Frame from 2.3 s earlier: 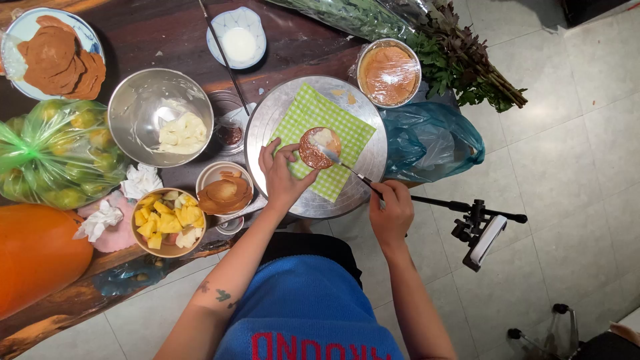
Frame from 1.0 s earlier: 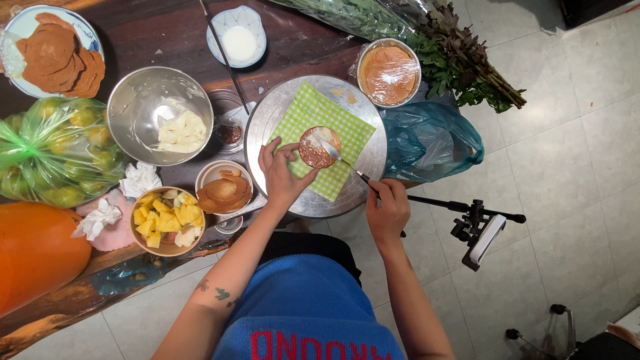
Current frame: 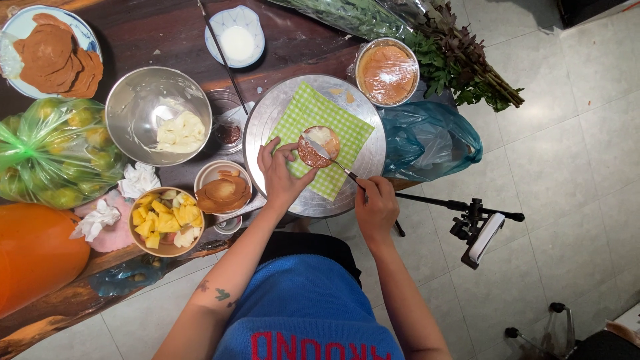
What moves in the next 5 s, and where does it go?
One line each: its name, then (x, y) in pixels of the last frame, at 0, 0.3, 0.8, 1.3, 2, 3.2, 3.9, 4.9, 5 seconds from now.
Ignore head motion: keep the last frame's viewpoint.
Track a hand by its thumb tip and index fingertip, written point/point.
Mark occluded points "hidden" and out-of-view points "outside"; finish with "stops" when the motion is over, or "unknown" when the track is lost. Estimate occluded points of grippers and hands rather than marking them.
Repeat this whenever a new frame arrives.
offset spatula with black handle: (341, 168) (355, 164) (362, 168) (360, 165) (575, 282) (351, 175) (338, 179) (348, 184) (355, 180)
right hand: (360, 187)/(361, 180) (372, 183)/(373, 177) (379, 190)/(381, 183) (377, 183)/(378, 178) (522, 279)/(513, 276) (362, 201)/(367, 187) (353, 196)/(351, 184) (369, 202)/(369, 190) (370, 199)/(370, 187)

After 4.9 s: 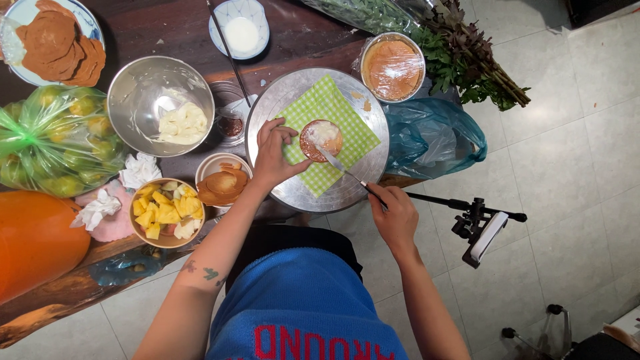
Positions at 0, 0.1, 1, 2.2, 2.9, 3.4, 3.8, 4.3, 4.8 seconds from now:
offset spatula with black handle: (351, 175) (358, 171) (234, 125) (234, 130) (232, 144) (236, 147) (337, 155) (375, 175) (358, 180)
steel mixing bowl of cream: (160, 105) (160, 105) (184, 117) (182, 119) (169, 116) (177, 113) (178, 110) (170, 108) (160, 104)
left hand: (309, 162)/(287, 142) (308, 163)/(287, 141) (166, 154)/(147, 141) (155, 161)/(124, 135) (144, 163)/(107, 134) (158, 158)/(135, 138) (164, 151)/(147, 134) (160, 146)/(152, 134) (261, 158)/(232, 131)
right hand: (372, 194)/(372, 182) (373, 191)/(373, 179) (248, 128)/(251, 122) (253, 134)/(252, 128) (251, 145)/(247, 138) (266, 150)/(260, 151) (363, 174)/(357, 170) (397, 199)/(392, 193) (376, 199)/(381, 191)

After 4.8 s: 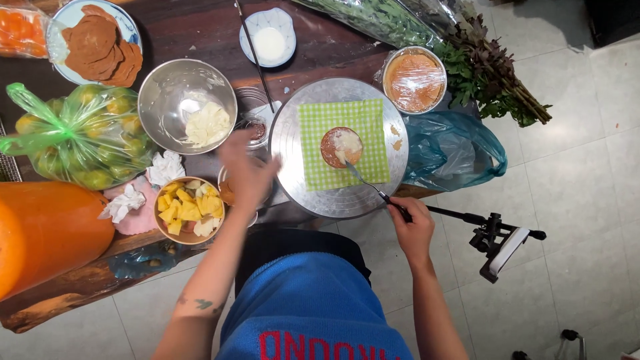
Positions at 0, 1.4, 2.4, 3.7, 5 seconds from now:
left hand: (278, 160)/(253, 133) (323, 170)/(318, 145) (315, 169)/(315, 146) (314, 170)/(315, 146) (302, 162)/(304, 135)
right hand: (389, 206)/(394, 198) (386, 205)/(389, 199) (383, 205)/(386, 200) (390, 202)/(395, 196) (395, 192)/(399, 185)

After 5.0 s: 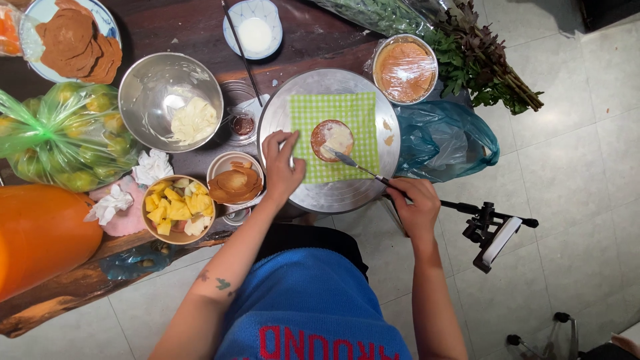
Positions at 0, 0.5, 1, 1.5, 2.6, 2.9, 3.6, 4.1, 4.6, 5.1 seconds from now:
offset spatula with black handle: (369, 172) (360, 163) (369, 154) (365, 159) (367, 152) (361, 165) (371, 157) (356, 169) (367, 156) (360, 162)
right hand: (390, 188)/(393, 180) (381, 175)/(383, 168) (386, 167)/(388, 161) (382, 172)/(385, 166) (386, 169)/(388, 165) (380, 179)/(383, 173) (385, 172)/(388, 167) (376, 183)/(379, 177) (384, 171)/(386, 165) (379, 175)/(381, 169)

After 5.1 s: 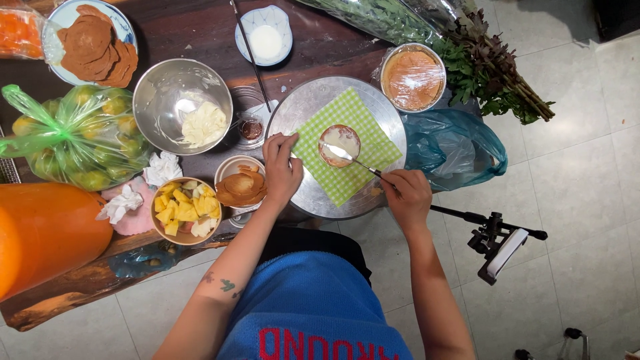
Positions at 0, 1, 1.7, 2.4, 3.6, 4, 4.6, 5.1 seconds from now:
offset spatula with black handle: (365, 167) (367, 163) (367, 179) (370, 172) (387, 170) (381, 164) (278, 148) (255, 144)
steel mixing bowl of cream: (182, 107) (182, 107) (182, 107) (182, 107) (182, 107) (182, 107) (194, 118) (175, 116)
left hand: (293, 159)/(296, 136) (293, 158)/(296, 136) (289, 153)/(293, 130) (289, 172)/(289, 148) (288, 169)/(289, 146) (286, 170)/(287, 146) (185, 155)/(171, 155) (165, 166)/(131, 142)
right hand: (383, 180)/(386, 175) (382, 176)/(384, 170) (385, 190)/(389, 184) (390, 190)/(394, 184) (401, 186)/(405, 181) (394, 180)/(398, 176) (296, 164)/(297, 150) (273, 153)/(276, 145)

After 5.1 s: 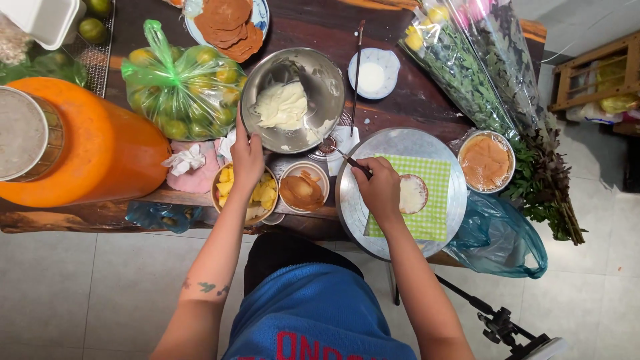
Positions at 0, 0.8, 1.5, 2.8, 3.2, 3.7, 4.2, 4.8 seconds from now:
offset spatula with black handle: (342, 154) (325, 158) (415, 206) (440, 230) (437, 230) (435, 227) (417, 223) (406, 225)
steel mixing bowl of cream: (293, 101) (309, 117) (273, 90) stops
left hand: (252, 136)/(239, 104) (268, 151)/(255, 124) (249, 118)/(252, 110) (382, 188)/(383, 168) (377, 185)/(382, 170) (376, 191)/(382, 178) (370, 207)/(373, 184) (363, 205)/(366, 182)
right hand: (354, 169)/(360, 164) (335, 171)/(334, 166) (423, 236)/(425, 226) (444, 253)/(453, 249) (440, 250)/(447, 246) (434, 249)/(441, 244) (413, 250)/(422, 237) (411, 255)/(416, 240)

